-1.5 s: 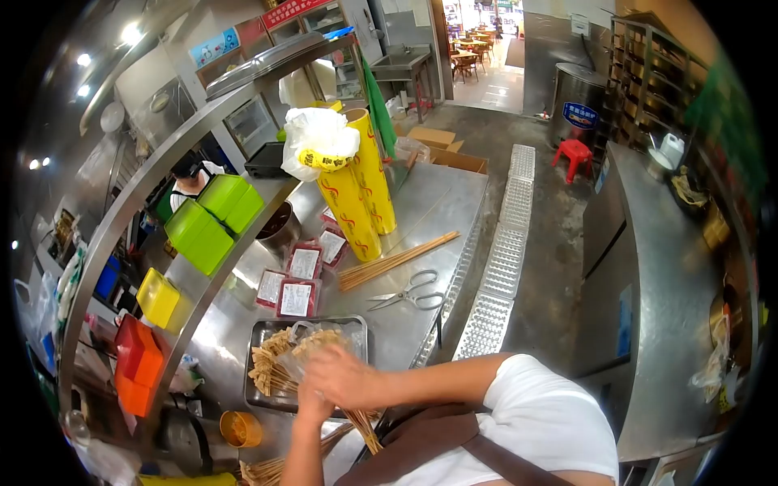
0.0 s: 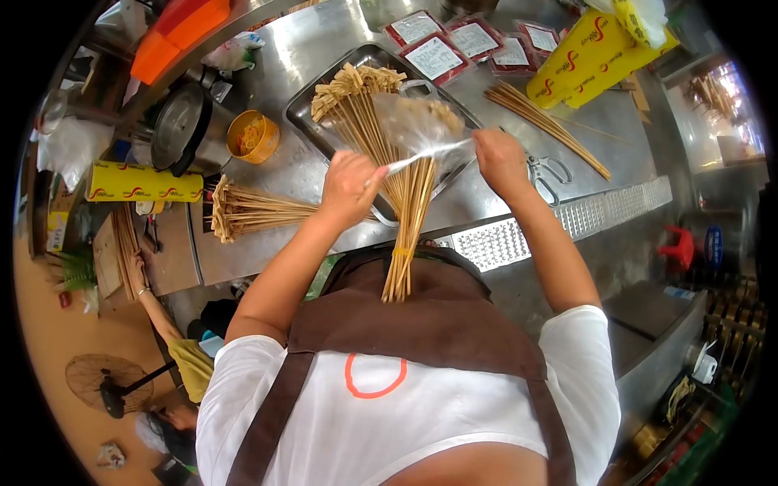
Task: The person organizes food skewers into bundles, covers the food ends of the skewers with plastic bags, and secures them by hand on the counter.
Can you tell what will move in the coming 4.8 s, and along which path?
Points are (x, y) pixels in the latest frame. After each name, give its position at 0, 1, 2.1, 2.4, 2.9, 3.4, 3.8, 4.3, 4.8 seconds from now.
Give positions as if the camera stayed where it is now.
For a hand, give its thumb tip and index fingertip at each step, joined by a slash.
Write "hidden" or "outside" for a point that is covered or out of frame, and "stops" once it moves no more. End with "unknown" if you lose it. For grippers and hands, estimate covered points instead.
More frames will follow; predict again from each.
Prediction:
bundle of food skewers: (411, 204) (429, 204) (426, 201) (435, 203) (444, 197) (443, 190) (448, 192) (498, 103) (504, 113)
clear plastic bag: (419, 128) (435, 120) (440, 126) (455, 125) (466, 137) (458, 125) (440, 118) (473, 60) (485, 69)
left hand: (389, 170)/(376, 179) (403, 147)/(400, 167) (432, 157)/(431, 156) (429, 161)/(427, 157) (433, 147)/(431, 141) (422, 168)/(422, 168) (468, 207)/(462, 200) (391, 170)/(357, 149) (405, 176)/(381, 149)
right hand: (474, 147)/(470, 138) (434, 148)/(437, 137) (457, 173)/(453, 166) (450, 151)/(442, 139) (441, 152)/(433, 149) (462, 153)/(467, 146) (454, 179)/(454, 178) (488, 104)/(503, 84) (429, 110)/(443, 77)

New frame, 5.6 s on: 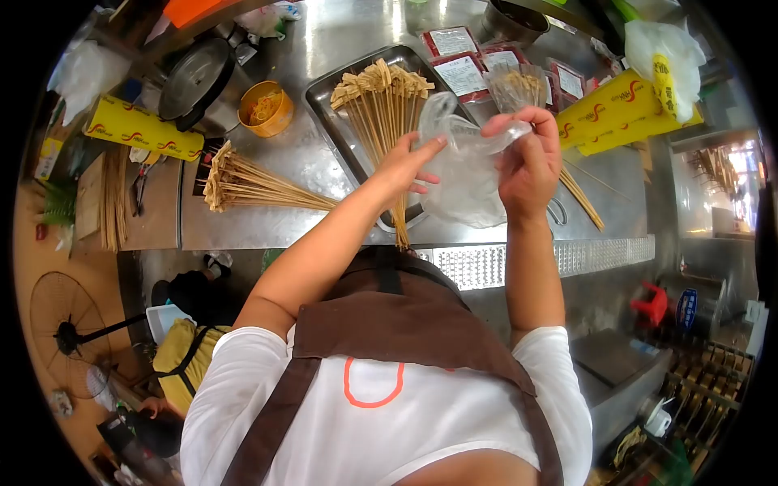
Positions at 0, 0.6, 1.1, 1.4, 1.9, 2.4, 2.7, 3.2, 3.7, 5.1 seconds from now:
bundle of food skewers: (387, 131) (387, 131) (387, 131) (394, 135) (424, 121) (455, 123) (439, 117) (423, 113) (319, 138) (302, 187)
clear plastic bag: (468, 170) (402, 151) (320, 157) (311, 154) (290, 171) (378, 128) (375, 119) (330, 155) (470, 108) (461, 121)
left hand: (438, 140)/(421, 140) (334, 128)/(338, 125) (243, 195)/(243, 191) (232, 201)/(233, 181) (200, 177)/(186, 153) (323, 150)/(327, 130) (420, 172)/(403, 174) (280, 144)/(286, 134) (331, 143)/(378, 145) (320, 151)/(352, 156)
right hand: (522, 127)/(516, 117) (504, 202)/(506, 199) (411, 191)/(431, 172) (378, 174)/(413, 146) (425, 171)/(432, 156) (451, 173)/(438, 152) (448, 168)/(423, 174) (414, 194)/(389, 159) (358, 216)/(358, 220) (362, 200)/(361, 200)

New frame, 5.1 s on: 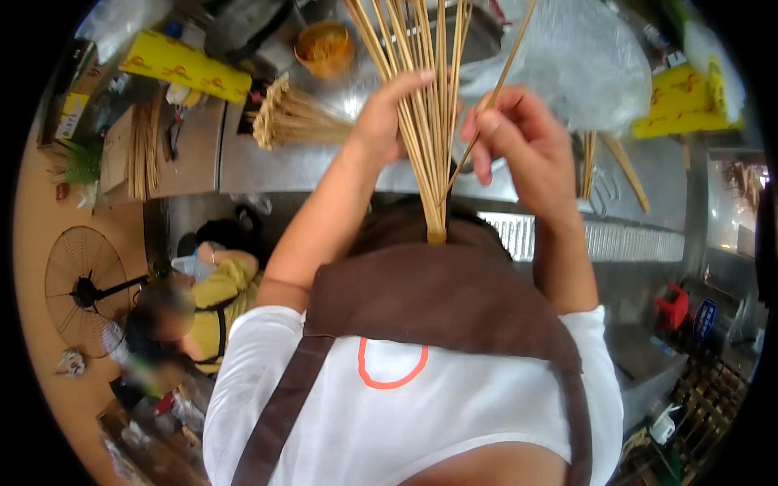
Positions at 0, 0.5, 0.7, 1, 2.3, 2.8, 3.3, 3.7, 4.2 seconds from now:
bundle of food skewers: (423, 91) (425, 122) (426, 101) (419, 72) (469, 29) (543, 53) (437, 39) (370, 81) (391, 61)
clear plastic bag: (571, 67) (549, 104) (537, 77) (567, 43) (540, 104) (383, 67) (372, 140) (458, 158) (500, 142)
left hand: (423, 70)/(454, 83) (420, 86)/(445, 92) (425, 86)/(447, 94) (412, 77)/(451, 88) (417, 28)/(433, 21) (279, 34)/(295, 9) (282, 52)/(312, 34) (379, 120)/(395, 64) (420, 97)/(385, 49)
right hand: (487, 116)/(482, 118) (470, 147)/(467, 148) (448, 161)/(451, 163) (443, 166)/(449, 166) (439, 122)/(458, 71) (510, 129)/(521, 120) (459, 137)/(469, 94) (414, 182)/(400, 141) (525, 158)/(525, 162)

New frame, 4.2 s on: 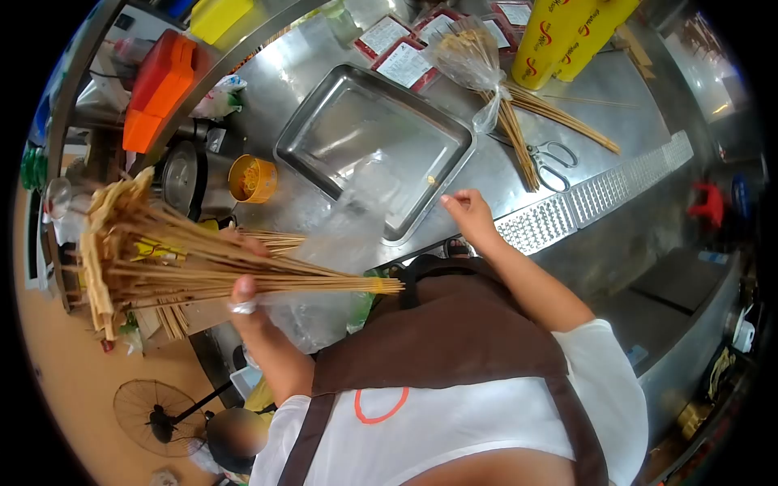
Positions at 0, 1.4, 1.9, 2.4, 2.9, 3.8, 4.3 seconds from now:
bundle of food skewers: (225, 261) (374, 289) (555, 417) (562, 472) (559, 470) outside (553, 456)
clear plastic bag: (328, 261) (389, 300) (556, 413) (540, 458) (537, 452) outside (489, 459)
rectangular steel tray: (374, 152) (561, 429) outside outside outside outside outside
left hand: (249, 277)/(233, 232) (302, 324)/(336, 186) (588, 446)/(630, 401) outside/(619, 466) outside/(618, 466) outside (520, 467)/(545, 453)
right hand: (436, 199)/(445, 197) (509, 449)/(507, 446) outside outside outside outside (501, 481)/(552, 466)

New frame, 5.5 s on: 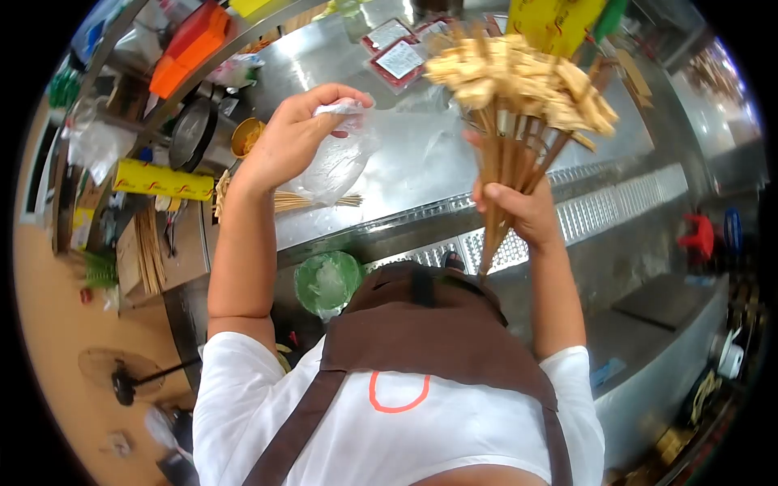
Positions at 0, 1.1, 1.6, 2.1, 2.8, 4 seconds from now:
bundle of food skewers: (513, 146) (385, 196) (397, 196) (412, 157) (393, 132) (332, 157)
clear plastic bag: (353, 152) (294, 136) (280, 136) (308, 96) (364, 90) (307, 103)
left hand: (349, 111)/(365, 108) (266, 124)/(268, 88) (312, 139)/(332, 104) (293, 152)/(279, 109) (297, 167)/(274, 139) (326, 152)/(351, 140)
right hand: (490, 185)/(482, 144) (409, 214)/(398, 176) (410, 205)/(402, 177) (422, 174)/(428, 154) (369, 141)/(392, 103) (417, 93)/(410, 108)

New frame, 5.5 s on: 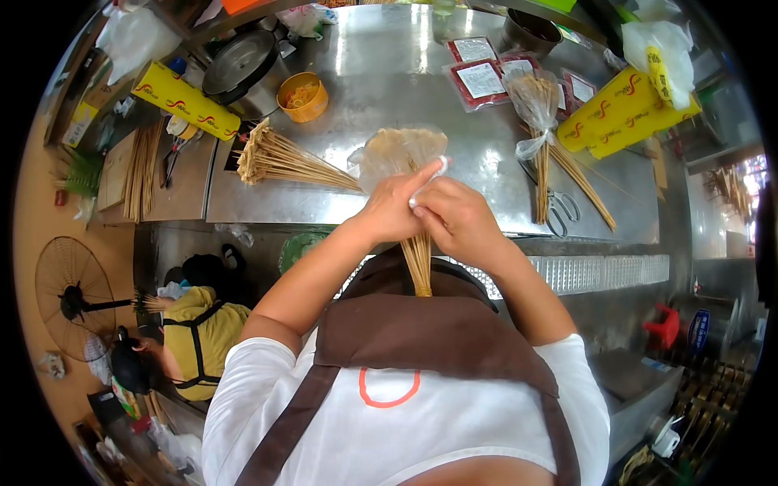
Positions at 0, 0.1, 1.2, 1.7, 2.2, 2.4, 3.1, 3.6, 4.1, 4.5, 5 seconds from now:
clear plastic bag: (399, 158) (400, 155) (406, 151) (402, 161) (405, 153) (393, 161) (411, 157) (415, 158) (405, 154) (410, 147) (420, 147)
left hand: (427, 206)/(435, 159) (434, 195)/(436, 182) (407, 182)/(412, 173) (370, 201)/(369, 198) (369, 166)/(374, 192) (358, 171)/(362, 195) (403, 187)/(410, 180) (405, 190)/(405, 194) (409, 193)/(406, 191) (410, 179)/(413, 176) (414, 181)/(414, 179)
right hand: (427, 211)/(423, 202) (437, 199)/(430, 190) (420, 179)/(401, 166) (460, 187)/(456, 183) (441, 147)/(445, 157) (440, 152)/(441, 159) (421, 170)/(407, 166) (422, 187)/(424, 162) (429, 189)/(424, 179) (419, 173)/(410, 168) (422, 183)/(426, 178)

